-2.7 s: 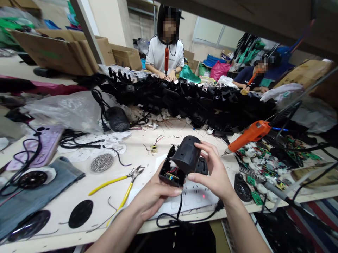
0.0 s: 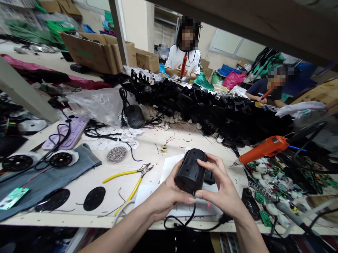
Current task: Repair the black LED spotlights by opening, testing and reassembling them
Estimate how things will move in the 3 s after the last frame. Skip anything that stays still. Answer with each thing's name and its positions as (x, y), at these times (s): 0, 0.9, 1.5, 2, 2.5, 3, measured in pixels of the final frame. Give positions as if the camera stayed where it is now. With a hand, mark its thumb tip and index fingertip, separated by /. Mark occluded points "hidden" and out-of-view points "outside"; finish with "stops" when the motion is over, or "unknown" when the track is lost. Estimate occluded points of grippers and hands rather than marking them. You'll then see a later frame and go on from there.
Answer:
black spotlight body with power cord: (185, 183) (191, 187) (192, 194) (194, 200) (180, 192) outside
black curved housing cover: (191, 170) (195, 176) (189, 204) (195, 193) (183, 184) outside
left hand: (196, 205)/(189, 160) (199, 213)/(194, 161) (200, 222)/(190, 174) (202, 216)/(196, 183) (181, 176)/(194, 180) (208, 233)/outside
right hand: (194, 190)/(197, 163) (201, 197)/(201, 171) (194, 218)/(207, 166) (196, 200)/(202, 172) (239, 231)/(227, 217) (254, 229)/(249, 221)

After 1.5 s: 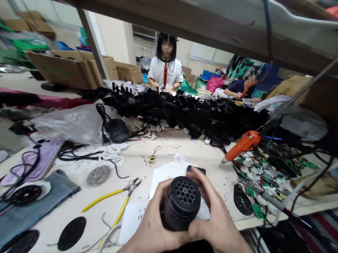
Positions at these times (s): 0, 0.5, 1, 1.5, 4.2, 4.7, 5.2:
black spotlight body with power cord: (180, 204) (182, 210) (169, 203) outside hidden hidden outside
black curved housing cover: (177, 215) (182, 202) (172, 194) outside hidden hidden outside
left hand: (189, 232)/(178, 183) (191, 225)/(184, 190) (167, 186)/(184, 187) (201, 242)/outside unknown
right hand: (181, 230)/(192, 171) (182, 209)/(188, 178) (233, 231)/(219, 219) (245, 226)/(239, 218) unknown

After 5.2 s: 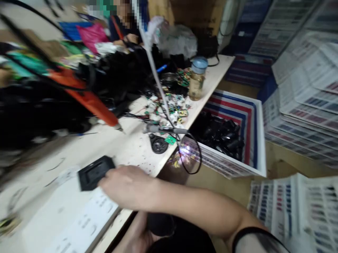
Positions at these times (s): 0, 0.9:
black spotlight body with power cord: (160, 222) outside
black curved housing cover: (160, 220) outside
left hand: (172, 202)/(175, 205) outside
right hand: (112, 192)/(110, 192) (110, 180)/(92, 182)

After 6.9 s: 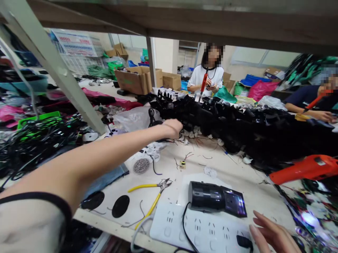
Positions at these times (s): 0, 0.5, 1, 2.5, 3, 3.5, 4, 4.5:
black U-shaped mounting bracket: hidden hidden hidden hidden (186, 94) (204, 113) (249, 159) (258, 224)
left hand: (182, 137)/(181, 133) (175, 184)/(176, 181) (176, 174)/(179, 174) (182, 179)/(178, 176) (179, 172)/(176, 174) (174, 179)/(177, 172) (182, 175)/(180, 170) (201, 212)/(201, 187)

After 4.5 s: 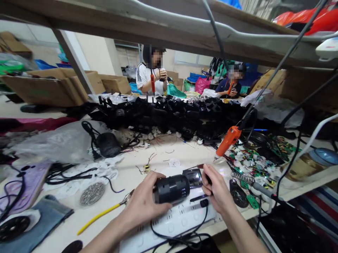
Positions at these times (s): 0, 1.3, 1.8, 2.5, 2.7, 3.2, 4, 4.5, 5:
black spotlight body with power cord: (172, 192) (173, 199) (172, 199) (169, 190) (171, 189) (170, 185) (171, 191) stops
black curved housing cover: (172, 188) (172, 194) (172, 194) (168, 184) (169, 183) (168, 180) (168, 187) (167, 186) (169, 184)
black U-shaped mounting bracket: (205, 186) (193, 195) (193, 196) (177, 193) (177, 192) (175, 181) (170, 183) (168, 182) (170, 179)
left hand: (168, 203)/(165, 182) (170, 212)/(169, 181) (170, 208)/(168, 181) (162, 186)/(162, 176) (164, 184)/(167, 177) (166, 189)/(163, 173) (165, 195)/(166, 178) (165, 197)/(167, 180) (147, 171)/(147, 171)
right hand: (203, 164)/(201, 172) (185, 171)/(184, 178) (184, 173)/(182, 180) (178, 194)/(176, 183) (178, 192)/(178, 189) (178, 193)/(177, 179) (171, 181)/(166, 177) (171, 179)/(166, 178) (170, 178)/(166, 177)

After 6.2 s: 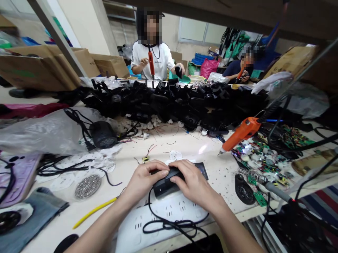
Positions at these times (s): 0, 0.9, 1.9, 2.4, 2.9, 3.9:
black curved housing cover: (167, 181) (171, 176) (163, 177) (165, 177) (167, 179) (173, 180)
black U-shaped mounting bracket: hidden (177, 171) hidden hidden hidden (180, 177)
orange electric screwdriver: (241, 134) (241, 136) (215, 143) (187, 150) (185, 146) hidden
left hand: (168, 171)/(168, 174) (167, 176)/(172, 180) (170, 179)/(170, 179) (172, 191)/(173, 170) (172, 198)/(173, 169) (165, 167)/(165, 176)
right hand: (173, 177)/(168, 168) (226, 138)/(235, 134) unknown

